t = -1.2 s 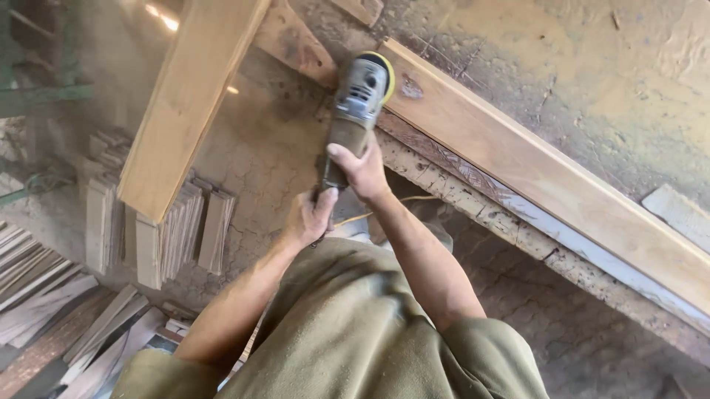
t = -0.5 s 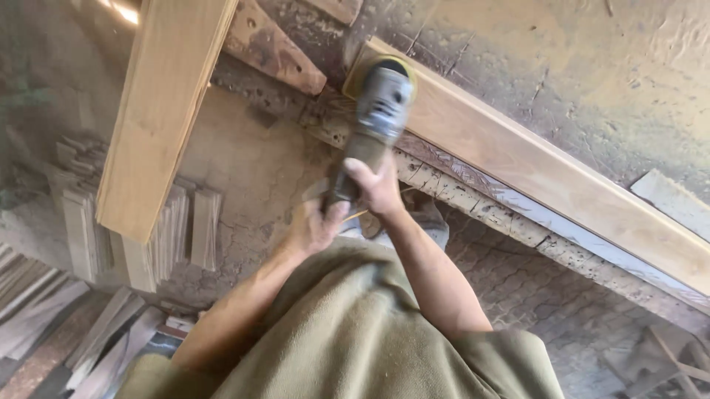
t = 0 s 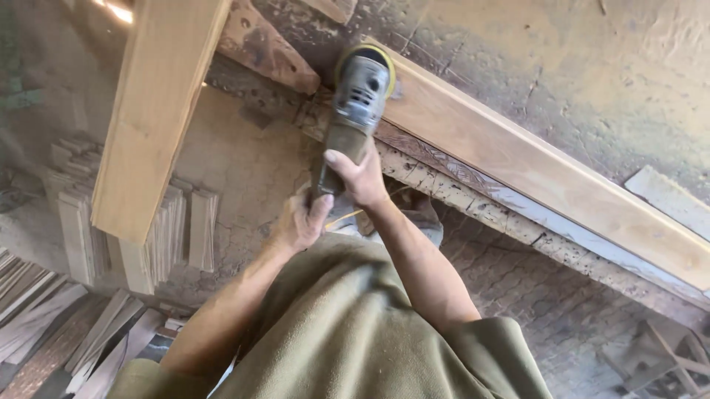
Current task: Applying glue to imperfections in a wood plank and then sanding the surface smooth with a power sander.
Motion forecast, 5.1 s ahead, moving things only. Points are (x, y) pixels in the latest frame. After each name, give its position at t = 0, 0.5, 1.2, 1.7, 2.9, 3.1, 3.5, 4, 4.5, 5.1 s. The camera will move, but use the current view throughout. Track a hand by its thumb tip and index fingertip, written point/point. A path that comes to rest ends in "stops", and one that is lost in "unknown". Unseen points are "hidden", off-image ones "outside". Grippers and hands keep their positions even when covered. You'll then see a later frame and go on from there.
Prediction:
gray power sander with yellow pad: (354, 117) (392, 137) (392, 139) (515, 196) (299, 133) (413, 182) (326, 119) (405, 180) (620, 290) (568, 263)
left hand: (336, 199)/(332, 212) (359, 204)/(344, 221) (357, 211)/(350, 215) (468, 252)/(439, 252) (297, 209)/(300, 232) (365, 238)/(352, 250) (313, 192)/(314, 211) (375, 244)/(364, 259) (590, 327)/(544, 310) (526, 297)/(483, 278)
right hand: (324, 156)/(338, 136) (350, 163)/(358, 144) (355, 167)/(364, 153) (482, 214)/(477, 208) (273, 169)/(294, 147) (376, 201)/(388, 190) (301, 151)/(317, 136) (379, 212)/(393, 193) (594, 289)/(587, 278) (545, 263)/(544, 256)

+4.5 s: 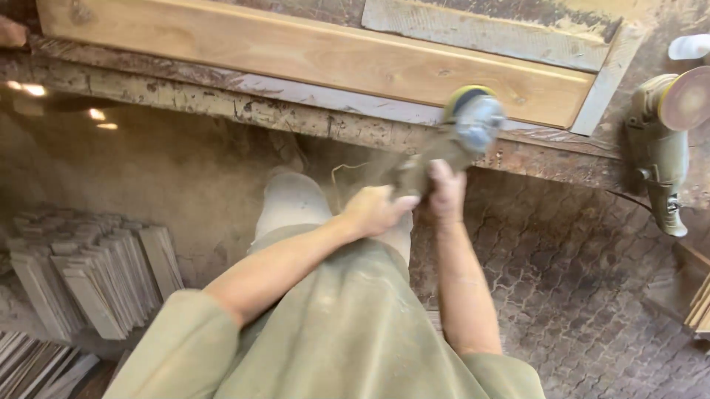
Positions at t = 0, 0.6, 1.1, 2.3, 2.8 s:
gray power sander with yellow pad: (453, 145) (360, 136) (71, 87) (435, 150) (136, 107)
left hand: (417, 201)/(390, 209) (317, 192)/(310, 199) (100, 164)/(140, 195) (396, 204)/(379, 211) (149, 183)/(170, 201)
right hand: (427, 159)/(425, 152) (341, 149)/(344, 143) (38, 128)/(81, 110) (418, 162)/(417, 153) (106, 146)/(120, 127)

